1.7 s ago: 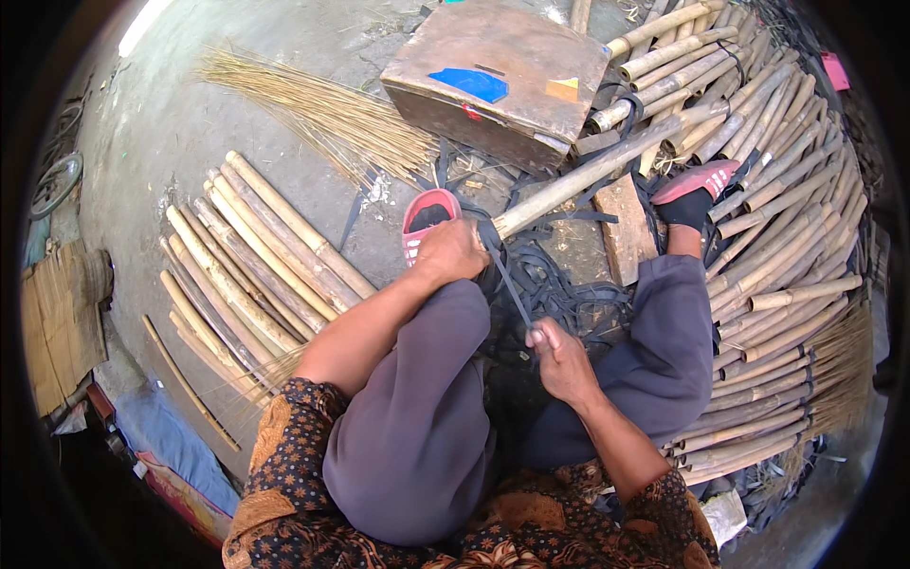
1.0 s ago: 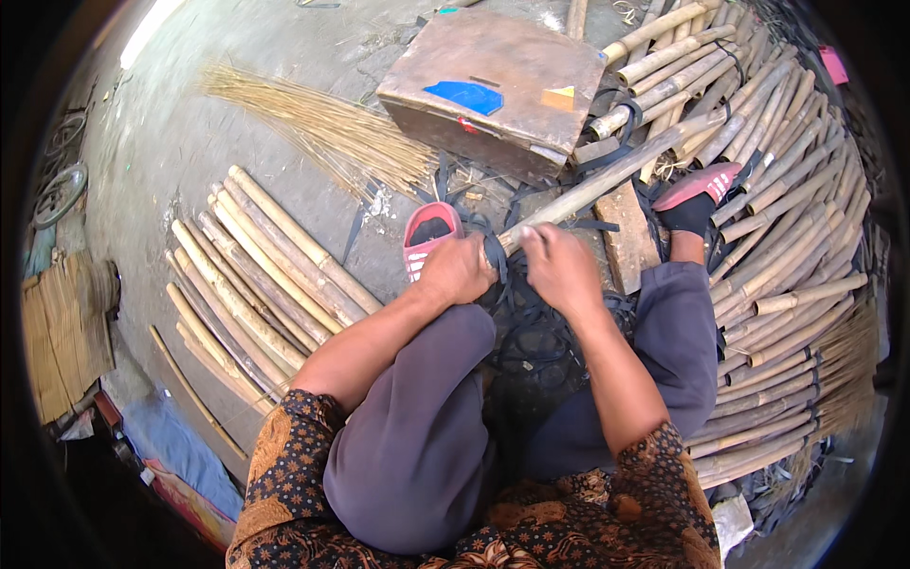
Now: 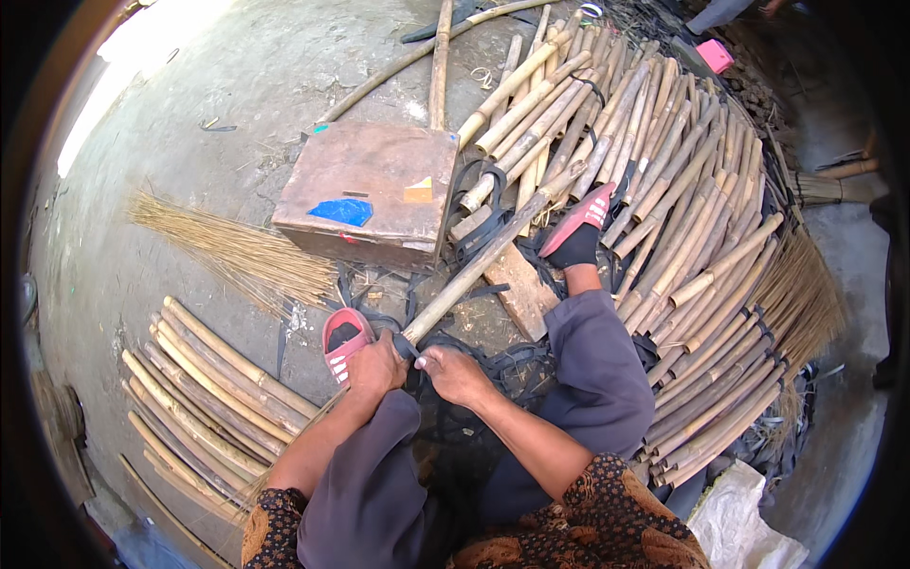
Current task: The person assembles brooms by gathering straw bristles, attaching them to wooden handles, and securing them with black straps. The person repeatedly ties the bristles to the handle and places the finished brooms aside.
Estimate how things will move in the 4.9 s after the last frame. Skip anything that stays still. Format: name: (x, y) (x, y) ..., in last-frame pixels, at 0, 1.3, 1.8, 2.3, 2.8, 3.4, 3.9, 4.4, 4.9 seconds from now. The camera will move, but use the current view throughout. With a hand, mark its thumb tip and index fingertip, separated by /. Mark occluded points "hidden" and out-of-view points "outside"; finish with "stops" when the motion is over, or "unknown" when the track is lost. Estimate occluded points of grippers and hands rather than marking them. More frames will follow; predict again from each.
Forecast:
bamboo-handled straw broom: (462, 282) (448, 298) (451, 296) (453, 287) (458, 296) (460, 293) (460, 295) (458, 300) (461, 281)
black rubber strap: (405, 347) (407, 351) (406, 345) (414, 355) (413, 347) (413, 343) (412, 345) (414, 346) (402, 329)
left hand: (403, 359)/(388, 339) (406, 370)/(389, 348) (408, 355)/(389, 348) (409, 338)/(397, 356) (419, 354)/(408, 345) (421, 354)/(401, 341) (419, 351)/(400, 346) (423, 356)/(406, 357) (428, 337)/(418, 334)
right hand: (422, 357)/(425, 360) (420, 362)/(416, 367) (425, 360)/(430, 383) (447, 420)/(459, 429) (436, 349)/(436, 343) (428, 352)/(435, 350) (419, 367)/(432, 360) (428, 357)/(440, 352) (480, 354)/(484, 338)

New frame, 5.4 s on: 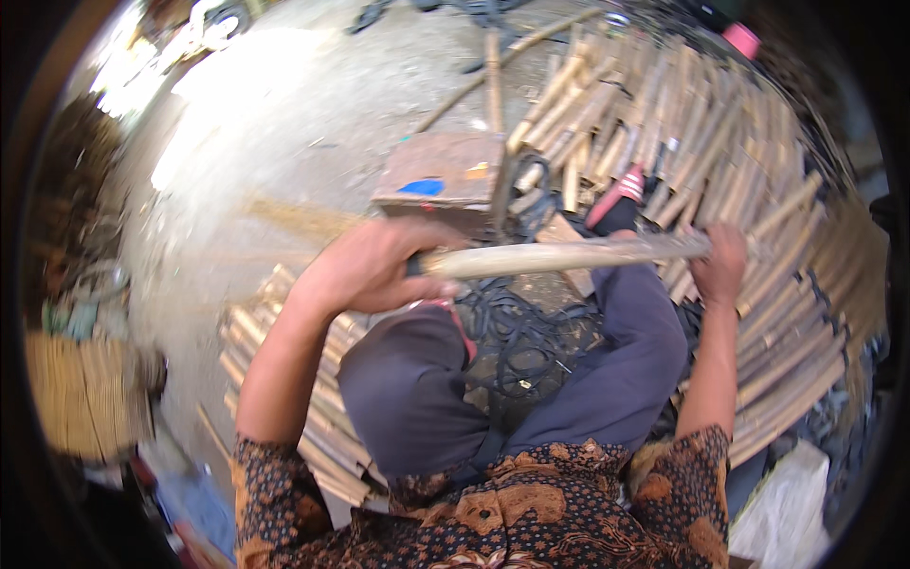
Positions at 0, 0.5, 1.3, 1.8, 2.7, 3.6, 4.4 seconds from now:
bamboo-handled straw broom: (519, 259) (586, 201) (786, 232) (806, 355) hidden hidden hidden
black rubber strap: (417, 265) (546, 164) (809, 178) (849, 329) hidden hidden hidden
small bunch of straw bristles: hidden hidden hidden hidden hidden (353, 256) (340, 269)
single long straw: hidden hidden hidden hidden hidden (449, 203) (407, 209)
left hand: (437, 275)/(439, 232) (437, 181)/(431, 187) (451, 172)/(457, 167) (419, 264)/(422, 230) (457, 387)/(474, 332) (375, 256)/(350, 276) (357, 274)/(357, 282)
right hand: (685, 232)/(705, 225) (697, 321)/(710, 325) (707, 350)/(698, 358) (758, 383)/(777, 387) (540, 200)/(545, 203) (500, 280)/(497, 282) (458, 272)/(454, 275)

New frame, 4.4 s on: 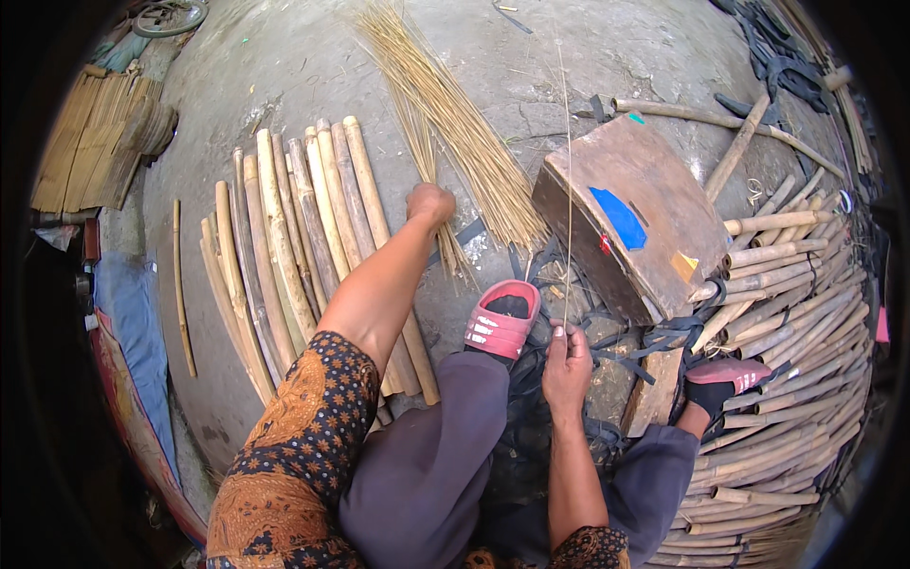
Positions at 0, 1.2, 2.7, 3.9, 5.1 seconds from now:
pale bamboo handle: (381, 239) (381, 239) (381, 239) (385, 252) (490, 405)
small bunch of straw bristles: (425, 171) (446, 192) (721, 113) (660, 224) (371, 89)
left hand: (440, 193)/(434, 199) (493, 222)/(501, 241) (748, 184)/(717, 223) (401, 239)/(408, 248) (264, 216)/(328, 163)
right hand: (560, 328)/(552, 322) (527, 327)/(538, 328) (684, 321)/(711, 302) (591, 387)/(585, 392) (498, 313)/(518, 297)

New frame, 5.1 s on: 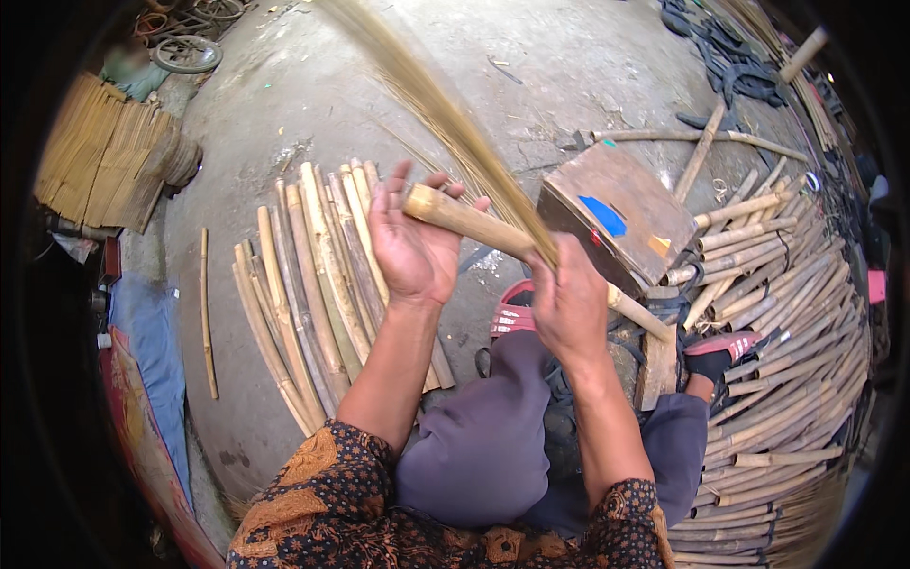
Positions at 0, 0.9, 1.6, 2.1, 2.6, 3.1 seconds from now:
pale bamboo handle: (547, 256) (572, 284) (686, 318) (682, 317) (673, 320) (674, 319)
small bunch of straw bristles: (448, 121) (299, 208) (518, 345) (525, 343) (521, 354) (527, 350)
left hand: (370, 195)/(414, 167) (463, 219)/(442, 172) (560, 350)/(554, 327) (576, 356)/(560, 352) (570, 363)/(561, 352) (566, 360)/(554, 347)
right hand: (531, 260)/(543, 248) (466, 250)/(473, 222) (566, 326)/(567, 317) (591, 333)/(578, 334) (591, 320)/(587, 325) (614, 346)/(611, 347)

